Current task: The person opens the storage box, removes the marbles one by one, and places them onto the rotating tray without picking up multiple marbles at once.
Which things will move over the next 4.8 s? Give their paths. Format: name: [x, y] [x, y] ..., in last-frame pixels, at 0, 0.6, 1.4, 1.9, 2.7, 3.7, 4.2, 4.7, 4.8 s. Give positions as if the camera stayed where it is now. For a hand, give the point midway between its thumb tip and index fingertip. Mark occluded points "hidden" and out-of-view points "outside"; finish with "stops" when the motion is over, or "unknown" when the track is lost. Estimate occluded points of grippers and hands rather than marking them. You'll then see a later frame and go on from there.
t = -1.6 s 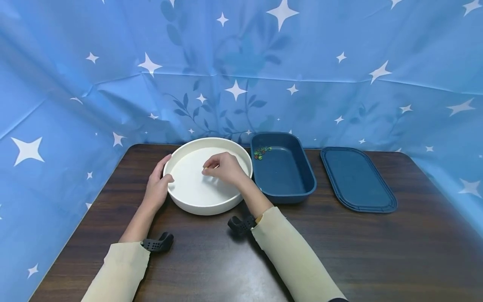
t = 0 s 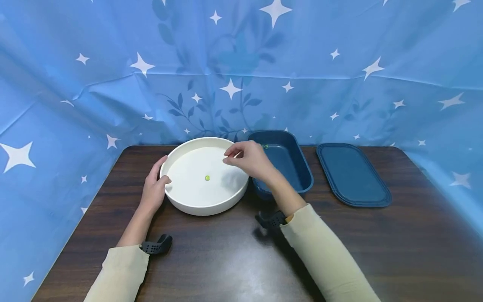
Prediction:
yellow-green glass marble: hidden hidden hidden [256, 156] [256, 167] hidden hidden hidden hidden
right hand: [227, 160] [255, 140] [262, 149] [260, 157] [259, 162] [270, 180] [273, 197] [289, 197] [290, 198]

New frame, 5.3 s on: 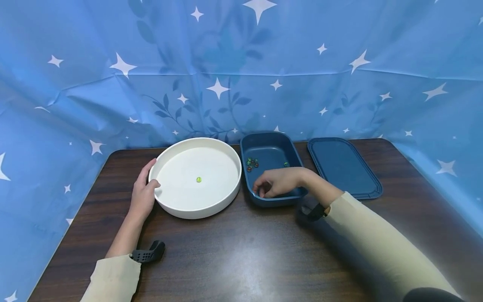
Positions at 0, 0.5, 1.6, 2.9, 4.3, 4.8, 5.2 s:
yellow-green glass marble: hidden [256, 190] [251, 178] [199, 174] [204, 177] stops
right hand: [264, 198] [261, 197] [255, 181] [201, 173] [207, 177] [219, 162] [247, 153]

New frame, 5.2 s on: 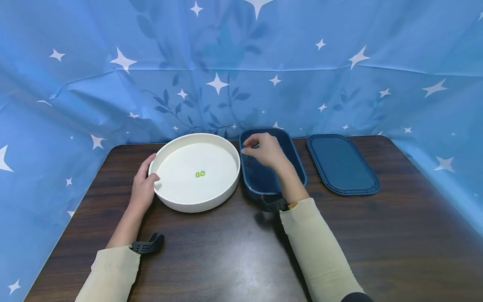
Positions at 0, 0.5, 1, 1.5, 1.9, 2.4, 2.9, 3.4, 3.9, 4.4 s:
dark reddish glass marble: hidden hidden hidden [248, 164] [247, 157] [240, 151] [215, 156] [208, 164] [207, 171] [207, 172]
right hand: [246, 149] [250, 160] [249, 163] [250, 165] [248, 159] [241, 153] [217, 156] [210, 165] [209, 172] [211, 173]

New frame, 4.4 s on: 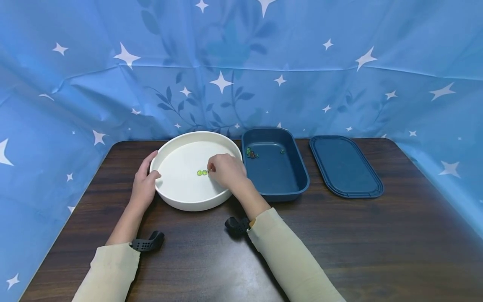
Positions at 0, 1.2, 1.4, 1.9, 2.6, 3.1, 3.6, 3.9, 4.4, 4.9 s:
teal glass marble: hidden hidden hidden hidden hidden [256, 153] [257, 156] [258, 155] [255, 141] [229, 148]
right hand: [213, 173] [223, 154] [231, 149] [243, 137] [257, 142] [260, 151] [260, 156] [261, 155] [258, 143] [232, 150]

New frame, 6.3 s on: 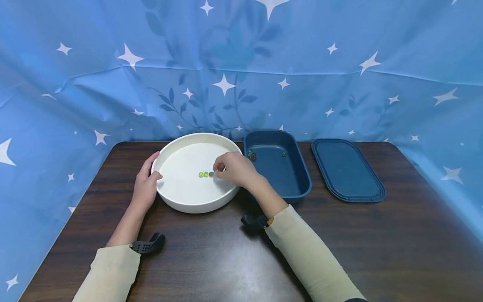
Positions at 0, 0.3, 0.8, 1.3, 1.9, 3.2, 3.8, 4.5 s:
right hand: [219, 174] [219, 176] [221, 178] [221, 178] [217, 174] [252, 153] [252, 159] [254, 153]

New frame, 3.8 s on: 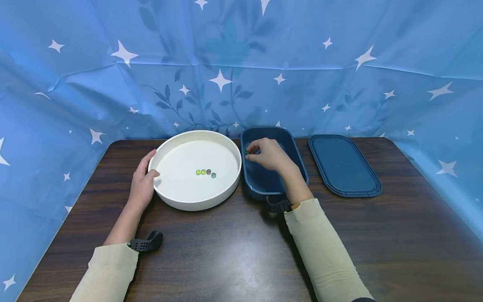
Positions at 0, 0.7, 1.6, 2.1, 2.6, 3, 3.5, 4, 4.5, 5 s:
dark glass marble: hidden hidden hidden hidden [250, 154] [251, 154] [257, 156] [257, 150] [236, 146] [218, 147]
right hand: [249, 155] [251, 149] [255, 143] [253, 149] [253, 154] [255, 154] [261, 156] [260, 151] [238, 148] [220, 149]

